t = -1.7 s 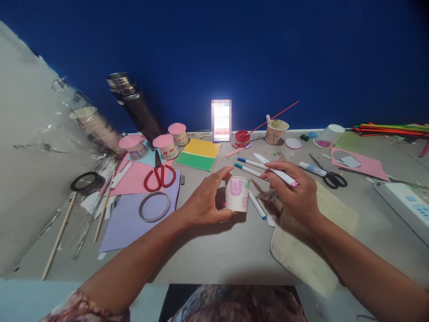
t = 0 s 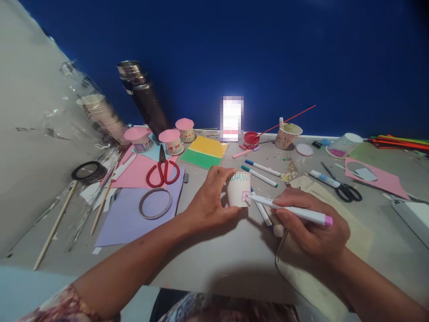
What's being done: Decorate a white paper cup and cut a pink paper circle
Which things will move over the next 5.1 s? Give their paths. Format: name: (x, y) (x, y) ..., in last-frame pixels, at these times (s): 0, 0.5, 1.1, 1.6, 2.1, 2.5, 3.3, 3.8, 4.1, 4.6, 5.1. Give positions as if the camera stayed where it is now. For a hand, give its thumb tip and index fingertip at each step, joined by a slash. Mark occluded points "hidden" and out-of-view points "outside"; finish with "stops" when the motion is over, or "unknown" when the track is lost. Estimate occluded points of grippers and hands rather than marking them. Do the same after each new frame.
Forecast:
white marker with pink end: (292, 210) (286, 209) (287, 209) (285, 209) (285, 209) (284, 210) (283, 214) (283, 216) (291, 212) (297, 208) (298, 211)
right hand: (277, 211)/(271, 208) (273, 208)/(266, 207) (273, 209)/(266, 207) (272, 207)/(265, 208) (273, 208)/(266, 208) (273, 210)/(267, 211) (274, 214)/(266, 215) (272, 215)/(265, 216) (279, 211)/(271, 213) (282, 205)/(277, 208) (284, 209)/(276, 211)

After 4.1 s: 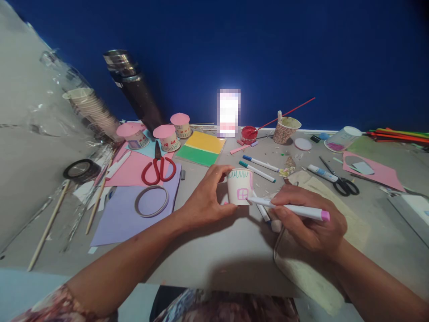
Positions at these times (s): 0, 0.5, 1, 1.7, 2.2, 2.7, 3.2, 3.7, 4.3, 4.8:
white marker with pink end: (288, 207) (294, 203) (296, 206) (295, 207) (295, 209) (287, 214) stops
right hand: (276, 206)/(268, 209) (280, 200)/(274, 204) (281, 204)/(273, 207) (281, 205)/(275, 209) (281, 208)/(275, 210) (273, 212)/(268, 216) stops

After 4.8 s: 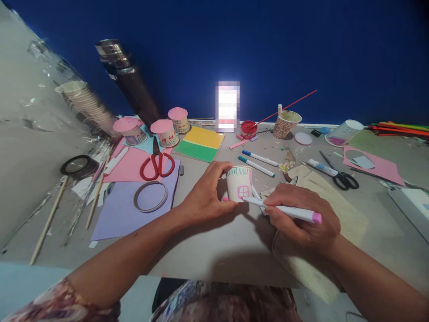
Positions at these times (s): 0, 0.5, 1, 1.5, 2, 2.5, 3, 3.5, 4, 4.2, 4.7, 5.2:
white paper cup with drawings: (239, 183) (239, 183) (239, 183) (239, 183) (239, 185) (238, 181) (238, 178) (226, 169) (237, 183) (238, 182) (212, 168) (211, 177)
white marker with pink end: (282, 208) (289, 207) (292, 204) (289, 207) (291, 202) (301, 191) (281, 166) (272, 170) (272, 170) (270, 169) (270, 168) (258, 169)
left hand: (235, 201)/(237, 171) (234, 201)/(236, 171) (235, 201)/(235, 170) (235, 201)/(235, 171) (233, 201)/(237, 171) (234, 200)/(235, 168) (239, 196)/(234, 163) (206, 155)/(235, 168) (233, 198)/(234, 162) (237, 201)/(237, 163) (209, 149)/(212, 160) (211, 159)/(207, 158)
right hand: (269, 205)/(263, 212) (275, 202)/(271, 212) (276, 200)/(273, 208) (275, 201)/(272, 211) (275, 199)/(271, 203) (285, 190)/(280, 186) (273, 170)/(270, 160) (266, 172)/(261, 164) (267, 172)/(261, 163) (263, 175)/(260, 162) (263, 174)/(261, 161) (263, 176)/(257, 165)

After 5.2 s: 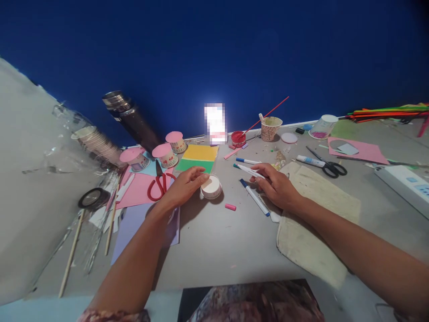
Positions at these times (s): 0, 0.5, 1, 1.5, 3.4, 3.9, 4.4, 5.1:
white paper cup with drawings: (211, 188) (210, 177) (210, 177) (210, 177) (206, 175) (204, 169) (206, 168) (207, 171)
white marker with pink end: (253, 173) (254, 169) (254, 186) (250, 194) (262, 162) stops
pink marker cap: (230, 207) (234, 205) (229, 191) (232, 193) (249, 156) stops
long red paintbrush: (265, 115) (265, 115) (265, 115) (265, 115) (258, 101) (272, 110) (266, 115) (288, 108)
left hand: (208, 172)/(205, 171) (223, 208)/(228, 210) (230, 191)/(230, 194) (232, 194)/(235, 197) (200, 185)/(203, 166) (202, 177)/(192, 158) (206, 175)/(196, 159) (205, 179)/(200, 161)
right hand: (257, 178)/(250, 170) (258, 175)/(253, 165) (260, 184)/(258, 187) (249, 193)/(246, 195) (254, 99)/(255, 105) (259, 111)/(256, 123) (253, 119)/(252, 129) (280, 94)/(276, 114)

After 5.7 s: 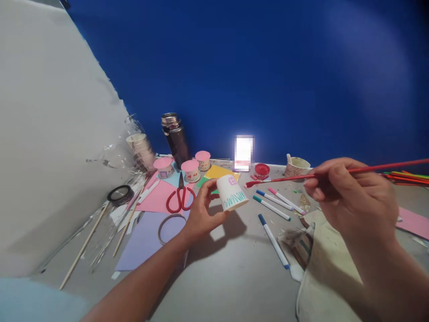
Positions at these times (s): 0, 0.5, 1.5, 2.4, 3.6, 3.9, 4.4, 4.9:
white paper cup with drawings: (231, 192) (236, 198) (247, 208) (244, 207) (239, 207) (242, 211) stops
long red paintbrush: (339, 173) (334, 177) (294, 213) (288, 208) (328, 187) (317, 199) (276, 152) (295, 175)
left hand: (228, 211)/(221, 182) (235, 221)/(228, 186) (245, 244)/(237, 191) (242, 233)/(234, 189) (236, 225)/(235, 194) (240, 228)/(239, 198) (238, 221)/(236, 195) (240, 223)/(236, 196)
right hand: (327, 164)/(319, 172) (305, 171)/(294, 164) (259, 232)/(253, 181) (261, 227)/(252, 183) (318, 182)/(296, 176) (306, 184)/(304, 196) (281, 136)/(272, 146) (287, 156)/(280, 168)

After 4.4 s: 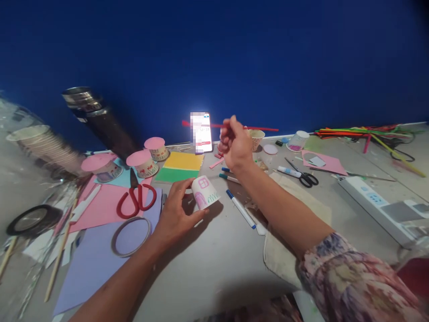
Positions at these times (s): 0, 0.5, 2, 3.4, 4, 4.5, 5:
long red paintbrush: (230, 126) (250, 146) (266, 161) (267, 168) (268, 167) stops
left hand: (204, 205)/(198, 180) (206, 206)/(198, 181) (202, 208)/(195, 180) (205, 211)/(197, 180) stops
right hand: (232, 107)/(225, 120) (241, 129)/(236, 142) (243, 163)/(241, 168) (243, 172)/(239, 179) stops

